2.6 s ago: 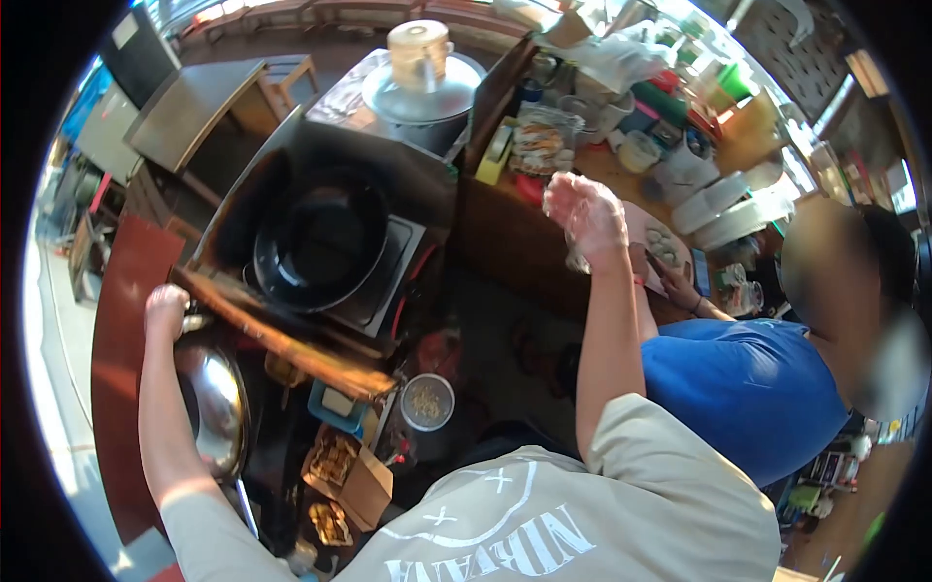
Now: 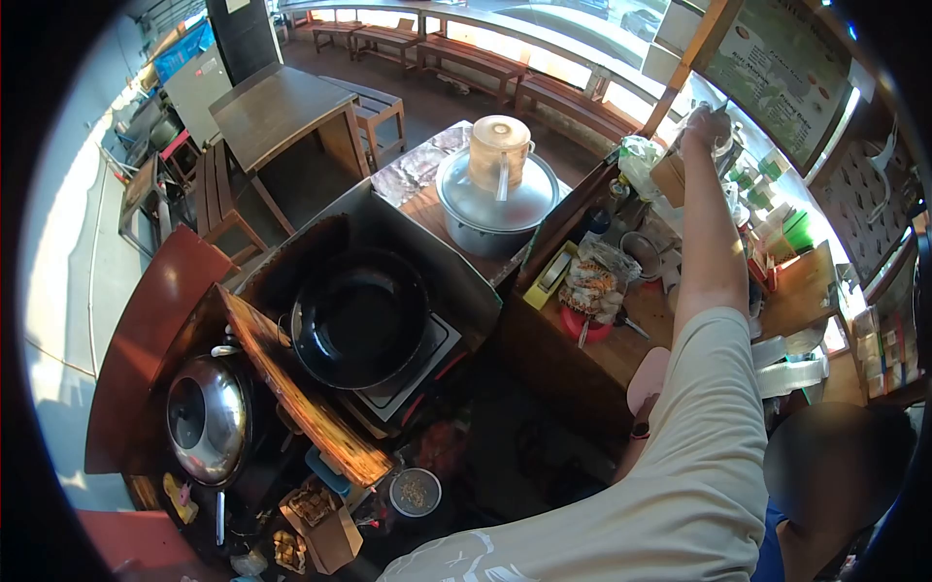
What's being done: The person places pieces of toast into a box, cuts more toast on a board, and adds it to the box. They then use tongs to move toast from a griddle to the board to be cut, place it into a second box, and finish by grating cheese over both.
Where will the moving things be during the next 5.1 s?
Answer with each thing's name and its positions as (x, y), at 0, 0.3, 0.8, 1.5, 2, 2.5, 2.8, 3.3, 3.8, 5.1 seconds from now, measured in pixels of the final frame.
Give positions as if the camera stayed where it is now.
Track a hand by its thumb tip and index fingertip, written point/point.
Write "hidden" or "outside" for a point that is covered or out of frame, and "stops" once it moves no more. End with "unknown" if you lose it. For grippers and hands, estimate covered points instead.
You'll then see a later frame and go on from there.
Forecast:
brown cardboard takeaway box: hidden (662, 149) (626, 133) (618, 134) hidden outside outside outside (364, 580) outside
toast cut into squares: (290, 550) (290, 550) (290, 550) (290, 550) (290, 550) (290, 550) (290, 550) (290, 550) (297, 574) outside
dark wooden cutting board: (282, 560) (282, 560) (282, 560) (282, 560) (282, 560) (282, 560) (282, 560) (295, 550) (302, 573) outside
left hand: outside/(191, 581) outside outside outside outside outside outside (271, 570)/(270, 565) outside outside
right hand: (700, 107)/(704, 113) (711, 84)/(720, 87) (655, 125)/(654, 123) (646, 116)/(641, 105) (223, 565)/(139, 559) outside/(255, 576) (311, 569)/(312, 564) (374, 573)/(373, 563) (356, 544)/(358, 531) outside

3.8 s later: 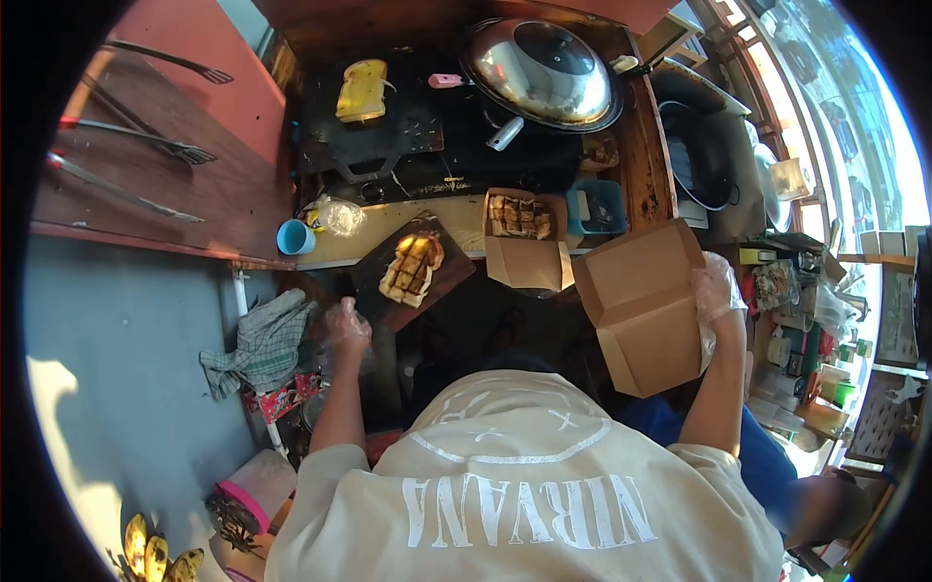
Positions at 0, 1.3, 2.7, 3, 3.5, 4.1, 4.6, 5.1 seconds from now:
brown cardboard takeaway box: (644, 308) (418, 271) (432, 263) (427, 254) (453, 265) (471, 257) (484, 264) (500, 259)
toast cut into squares: (412, 268) (361, 286) (424, 239) (417, 229) (444, 236) (455, 226) (466, 233) (483, 228)
dark wooden cutting board: (412, 272) (362, 322) (325, 345) (350, 318) (388, 254) (398, 247) stops
red-handled steel tongs: (119, 189) (119, 189) (119, 189) (119, 189) (119, 189) (106, 171) (120, 193) (349, 172)
left hand: (359, 321)/(353, 303) (333, 339)/(322, 323) (296, 402)/(285, 396) (307, 369)/(296, 353) (347, 267)/(345, 248) unknown
right hand: (690, 273)/(688, 265) (374, 319)/(330, 300) (465, 253)/(465, 244) (475, 261)/(474, 243) (499, 250)/(504, 243) (515, 242)/(519, 236) (530, 244)/(534, 237) (549, 248)/(549, 241)

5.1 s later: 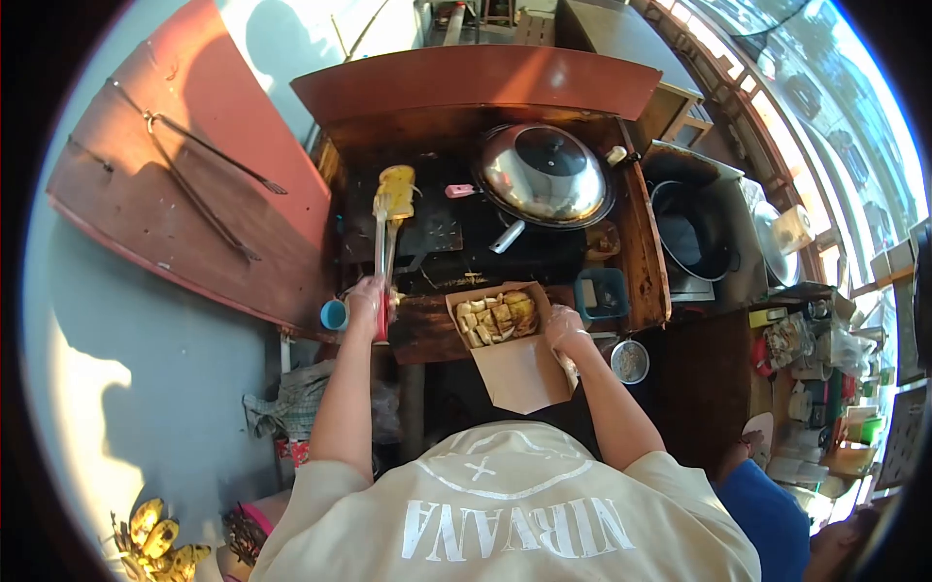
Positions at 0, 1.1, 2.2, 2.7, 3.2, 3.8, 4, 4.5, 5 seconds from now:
brown cardboard takeaway box: (510, 343) (502, 333) (441, 352) (433, 343) (438, 339) (443, 330) stops
toast cut into squares: (497, 317) (488, 308) (433, 323) (436, 320) (436, 317) (445, 313) stops
dark wooden cutting board: (433, 329) (433, 329) (395, 333) (393, 333) hidden hidden hidden hidden hidden
red-handled steel tongs: (384, 265) (268, 257) (193, 233) stops
flat metal cheese grater: (606, 295) (606, 295) (606, 295) (606, 295) (606, 295) (622, 297) (628, 298) (647, 301) (652, 291)
left hand: (382, 276)/(387, 282) (180, 247)/(187, 222) (372, 351)/(362, 335) (386, 356)/(383, 352) (408, 341)/(401, 326) (584, 306)/(576, 296) (583, 295)/(576, 285) (599, 294)/(597, 289) (600, 299)/(601, 290)
right hand: (553, 333)/(555, 327) (541, 323)/(545, 318) (482, 343)/(489, 339) (465, 352)/(473, 345) (470, 356)/(474, 342) (613, 306)/(620, 299) (613, 326)/(616, 320) (667, 353)/(668, 333) (670, 349)/(673, 331)

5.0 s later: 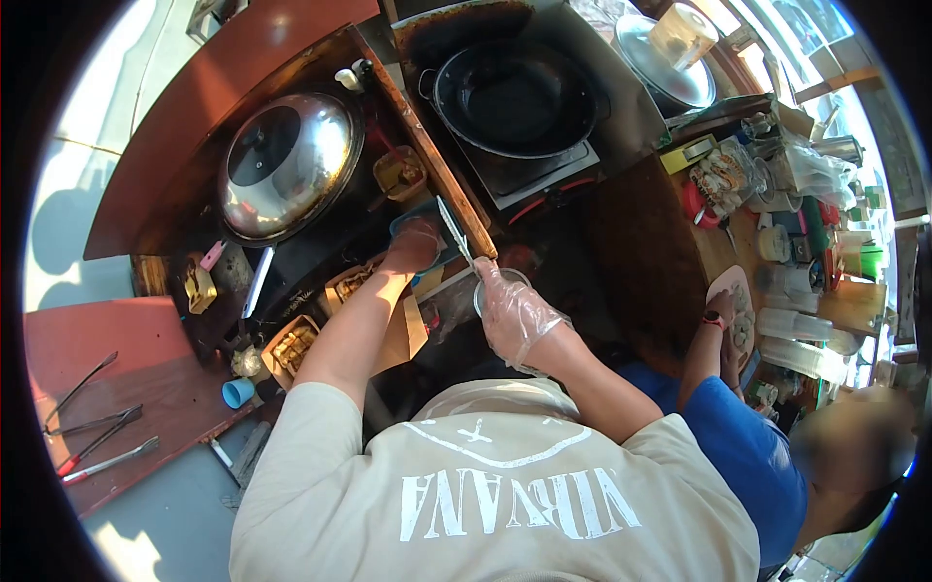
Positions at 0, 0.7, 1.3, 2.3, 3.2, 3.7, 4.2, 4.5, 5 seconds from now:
flat metal cheese grater: (453, 230) (273, 351) (273, 364) (279, 357) (272, 367) (272, 368) (277, 371) (270, 378) (269, 377)
pale block of cheese: hidden (284, 374) (283, 381) (293, 353) hidden hidden (288, 385) (288, 379) (274, 369)
left hand: (433, 241)/(432, 228) (274, 380)/(270, 354) (263, 374)/(264, 368) (277, 342)/(278, 336) (267, 353)/(269, 351) (273, 343)/(278, 340) (270, 376)/(275, 375) (271, 374)/(275, 372) (281, 351)/(282, 349)
right hand: (500, 309)/(494, 281) (330, 383)/(314, 361) (310, 395)/(304, 382) (315, 395)/(316, 382) (305, 401)/(305, 391) (315, 406)/(315, 397) (307, 398)/(311, 390) (305, 406)/(306, 400) (310, 410)/(307, 399)

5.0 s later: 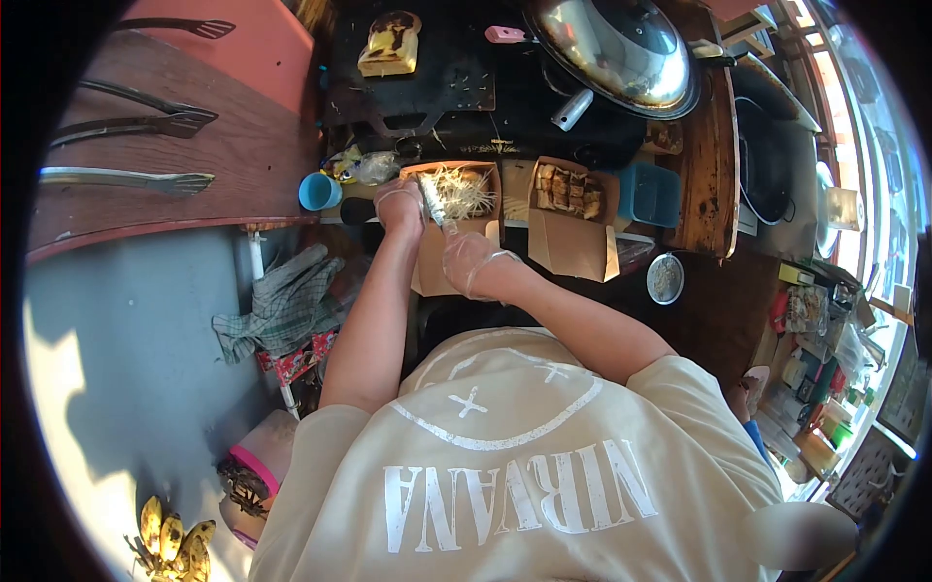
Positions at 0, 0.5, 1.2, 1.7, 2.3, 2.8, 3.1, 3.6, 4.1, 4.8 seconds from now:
flat metal cheese grater: (433, 201) (440, 208) (432, 196) (478, 193) (486, 195) (474, 194) (522, 189) (604, 193) (602, 201) (594, 193)
pale block of cheese: (413, 195) (400, 175) (399, 200) (469, 197) (455, 196) (442, 196) (525, 214) hidden hidden hidden
left hand: (410, 181)/(411, 180) (399, 168)/(390, 175) (398, 192)/(398, 180) (463, 173)/(460, 176) (473, 186)/(474, 193) (433, 174)/(436, 184) (527, 194)/(524, 198) (592, 174)/(584, 169) (598, 190)/(591, 187) (554, 173)/(554, 173)
right hand: (464, 268)/(462, 253) (479, 275)/(484, 267) (459, 245)/(463, 240) (497, 254)/(495, 238) (500, 255)/(497, 242) (491, 257)/(490, 244) (521, 246)/(522, 233) (600, 256)/(596, 240) (601, 263)/(597, 249) (589, 262)/(585, 245)

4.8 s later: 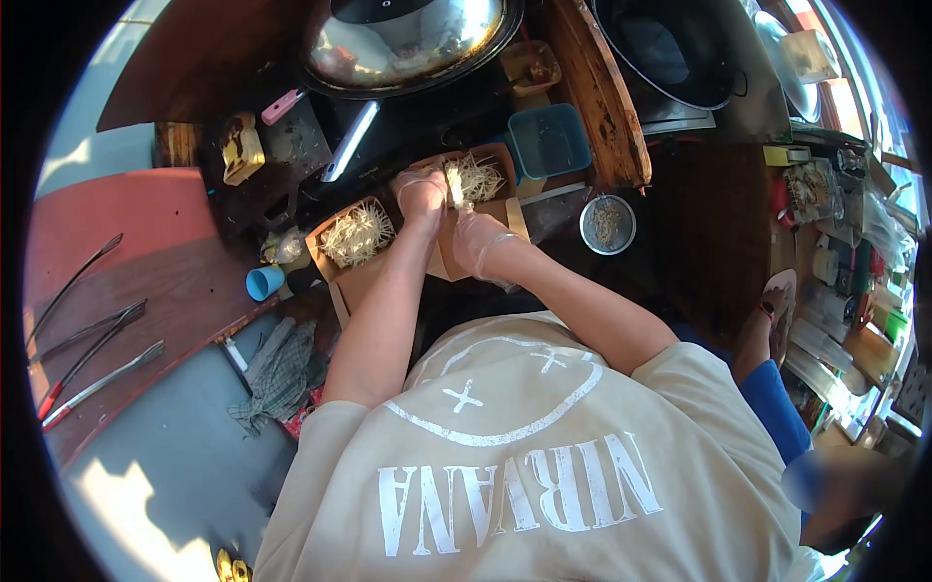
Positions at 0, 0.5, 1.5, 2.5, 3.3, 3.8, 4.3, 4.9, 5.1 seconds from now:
flat metal cheese grater: (454, 185) (433, 193) (432, 185) (444, 190) (444, 186) (445, 188) (467, 188) (489, 189) hidden
pale block of cheese: hidden (429, 196) (419, 177) (428, 187) (422, 176) (423, 171) (430, 170) (437, 165) (481, 168)
left hand: (433, 172)/(434, 172) (422, 182)/(428, 188) (418, 179)/(414, 182) (444, 194)/(430, 177) (440, 177)/(422, 157) (433, 171)/(417, 157) (440, 172)/(427, 158) (441, 176)/(436, 151) (481, 169)/(486, 147)
right hand: (477, 258)/(471, 240) (458, 252)/(453, 232) (456, 245)/(451, 230) (448, 244)/(451, 243) (450, 244)/(447, 235) (447, 245)/(446, 241) (481, 248)/(468, 233) (521, 238)/(521, 231) (521, 233)/(515, 216)

